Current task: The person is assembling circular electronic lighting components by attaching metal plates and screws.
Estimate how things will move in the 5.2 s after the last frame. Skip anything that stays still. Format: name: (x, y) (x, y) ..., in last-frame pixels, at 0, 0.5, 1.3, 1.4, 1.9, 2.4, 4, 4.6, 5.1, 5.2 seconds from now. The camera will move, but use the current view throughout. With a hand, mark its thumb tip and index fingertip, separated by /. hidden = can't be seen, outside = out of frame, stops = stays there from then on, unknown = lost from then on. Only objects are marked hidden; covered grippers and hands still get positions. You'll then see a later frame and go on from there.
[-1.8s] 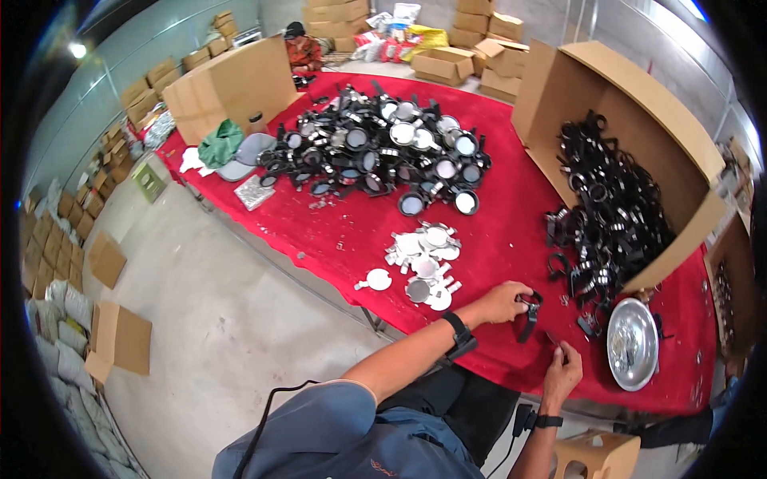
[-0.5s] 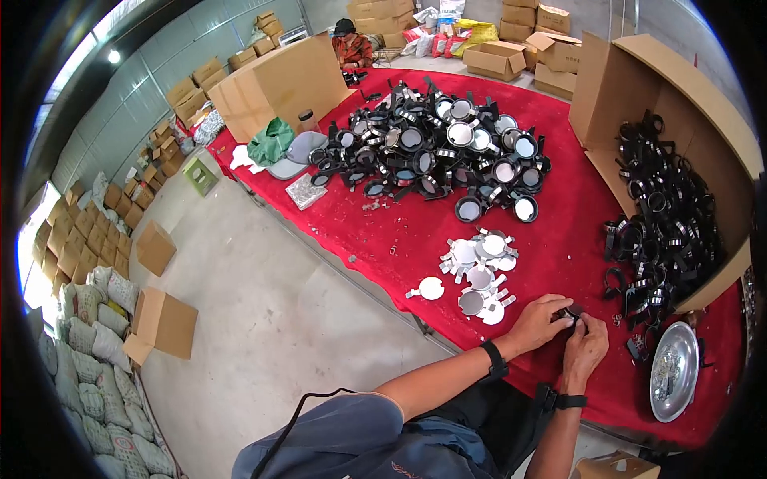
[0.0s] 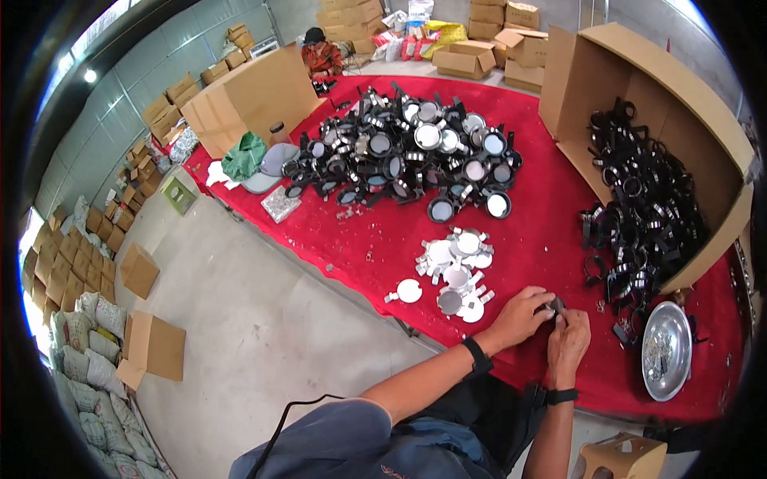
small wire spring: hidden hidden hidden hidden (598, 306) (599, 306) (577, 328) (563, 327) stops
left hand: (548, 313)/(551, 295) (544, 326)/(558, 287) (543, 307)/(550, 275) (539, 326)/(555, 290) (538, 333)/(553, 303) (539, 332)/(554, 301) (534, 330)/(549, 300) (537, 328)/(552, 299) stops
right hand: (562, 318)/(563, 313) (574, 312)/(570, 301) (564, 300)/(558, 296) (560, 300)/(553, 298) (602, 315)/(607, 310) (596, 312)/(603, 311) (582, 331)/(583, 325) (567, 328)/(566, 322) (570, 322)/(569, 318) (568, 321)/(567, 318)

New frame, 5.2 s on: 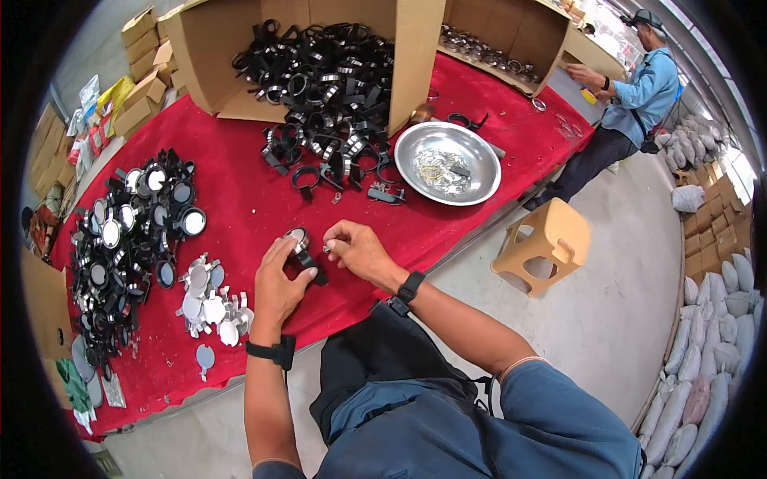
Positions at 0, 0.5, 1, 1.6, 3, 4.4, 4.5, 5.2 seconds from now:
small wire spring: (326, 248) (335, 247) (312, 249) hidden (320, 241) (302, 247) (302, 247) (310, 239)
right hand: (328, 242)/(325, 240) (337, 243)/(334, 240) (318, 245)/(313, 240) outside (321, 237)/(319, 233) (317, 246)/(307, 247) (317, 246)/(306, 247) (318, 240)/(311, 233)

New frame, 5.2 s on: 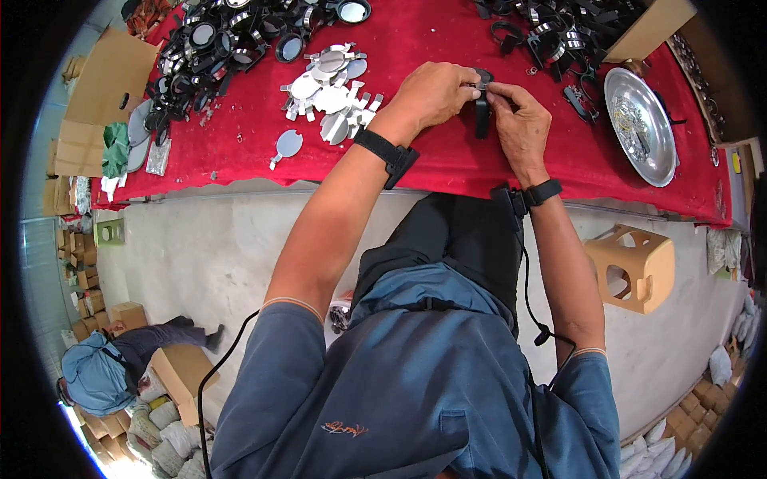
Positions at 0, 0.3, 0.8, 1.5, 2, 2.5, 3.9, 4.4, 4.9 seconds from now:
small metal pin: hidden hidden hidden hidden hidden hidden (509, 108) (489, 101) (481, 98)
right hand: (492, 93)/(489, 82) (488, 104)/(488, 94) (481, 108)/(483, 98) (482, 107)/(485, 98) (635, 119)/(634, 118) (622, 127)/(623, 130) (516, 104)/(509, 100) (496, 95)/(490, 98) (490, 101)/(483, 95)

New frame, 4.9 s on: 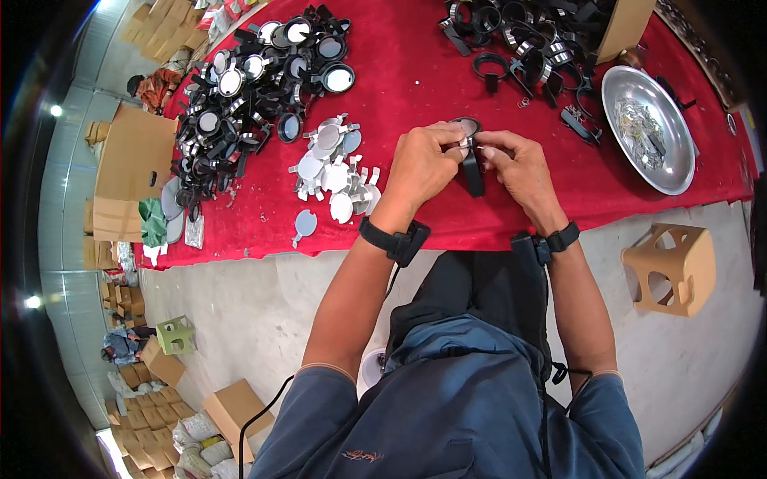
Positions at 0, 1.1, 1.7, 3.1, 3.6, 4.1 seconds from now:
small dark metal bar tool: (578, 125) (578, 125) (578, 125) (578, 125) (573, 115) (550, 119)
left hand: (459, 150)/(463, 132) (457, 148)/(463, 132) (452, 155)/(459, 136) (452, 156)/(455, 134) (462, 176)/(456, 130) (475, 174)/(461, 127)
right hand: (486, 147)/(477, 141) (477, 143)/(472, 142) (476, 148)/(480, 147) (477, 172)/(469, 147) (557, 134)/(557, 116) (555, 129)/(553, 122)

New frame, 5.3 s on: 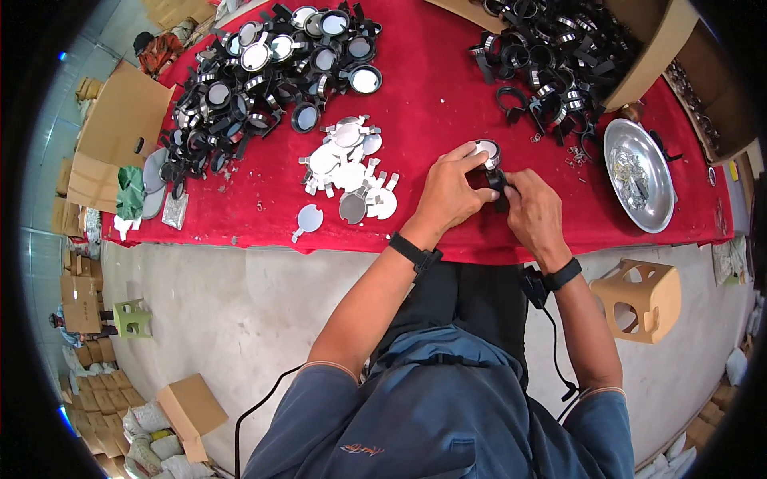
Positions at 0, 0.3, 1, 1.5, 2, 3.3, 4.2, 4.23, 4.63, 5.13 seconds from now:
black ring with handle: (488, 160) (485, 161) (219, 35) hidden hidden hidden hidden hidden hidden hidden
round metal plate with tab: (485, 152) (488, 151) (217, 29) hidden hidden hidden hidden hidden hidden hidden
black ring with handle: (511, 101) (511, 101) (511, 101) (511, 101) (506, 95) (476, 160) (475, 166) (475, 166) (476, 159) (476, 166)
round metal plate with tab: (352, 207) (352, 207) (352, 207) hidden hidden (354, 206) (452, 225) (462, 224) (546, 203) (506, 167)
small dark metal bar tool: (506, 182) (559, 162) (529, 177) (538, 169) (544, 168) (559, 171) stops
left hand: (493, 194)/(486, 154) (480, 198)/(479, 143) (251, 43)/(215, 41) (450, 160)/(450, 132) (510, 114)/(510, 100) (363, 213)/(341, 196) (458, 201)/(463, 209) (466, 200)/(470, 209) (458, 163)/(461, 135) (471, 177)/(458, 145)
right hand: (515, 190)/(511, 177) (558, 173)/(559, 158) (532, 183)/(533, 169) (542, 178)/(543, 167) (544, 181)/(554, 163) (473, 188)/(487, 172) (482, 233)/(478, 218) (489, 233)/(485, 218) (559, 215)/(562, 205) (522, 173)/(526, 164)

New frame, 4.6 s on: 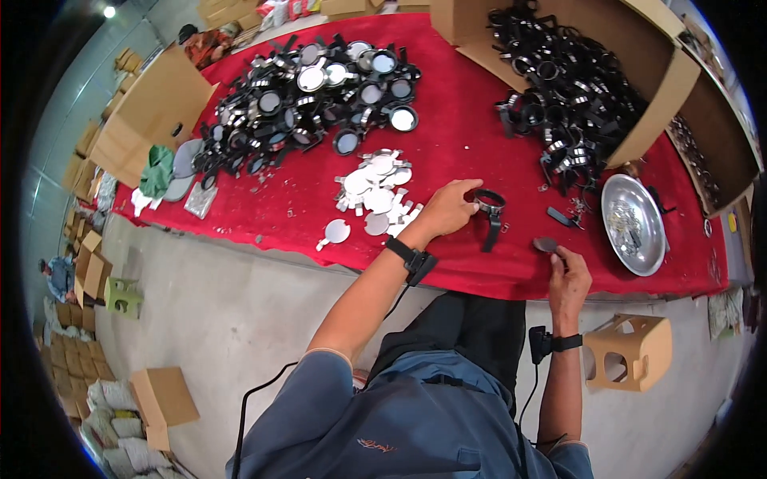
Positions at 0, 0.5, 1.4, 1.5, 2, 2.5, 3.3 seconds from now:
black ring with handle: (489, 202) (488, 208) (482, 210) (482, 211) (482, 213) (490, 230) (473, 204)
round metal plate with tab: (545, 245) (514, 210) (489, 203) (490, 204) (490, 207) (490, 205) (476, 195)
left hand: (472, 205)/(478, 180) (483, 217)/(474, 189) (485, 220)/(481, 197) (485, 220)/(482, 197) (483, 220)/(482, 203) (478, 223)/(472, 188) (471, 230)/(474, 196)
right hand: (556, 258)/(560, 248) (527, 217)/(531, 210) (502, 215)/(503, 208) (502, 216)/(503, 209) (500, 217)/(501, 211) (499, 211)/(497, 208) (505, 196)/(501, 201)

